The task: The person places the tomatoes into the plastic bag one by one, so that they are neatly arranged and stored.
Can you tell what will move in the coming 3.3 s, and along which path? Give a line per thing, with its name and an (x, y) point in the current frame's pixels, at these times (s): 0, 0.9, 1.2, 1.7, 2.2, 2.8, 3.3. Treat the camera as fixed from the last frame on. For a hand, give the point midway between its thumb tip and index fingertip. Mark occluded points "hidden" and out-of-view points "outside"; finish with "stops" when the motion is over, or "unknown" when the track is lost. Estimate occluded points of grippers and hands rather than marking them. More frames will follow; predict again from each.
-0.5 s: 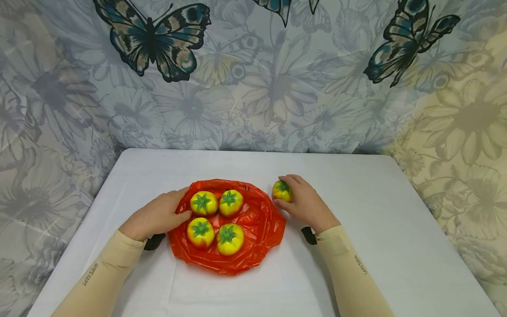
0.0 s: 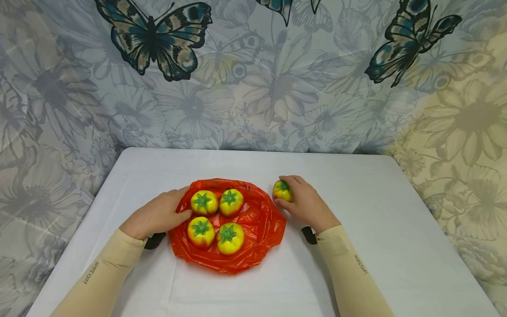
yellow-green tomato: (284, 191) (272, 189) (259, 199) (254, 206) (252, 211) stops
right hand: (285, 189) (272, 190) (258, 200) (252, 207) (251, 213) (250, 215) (249, 217)

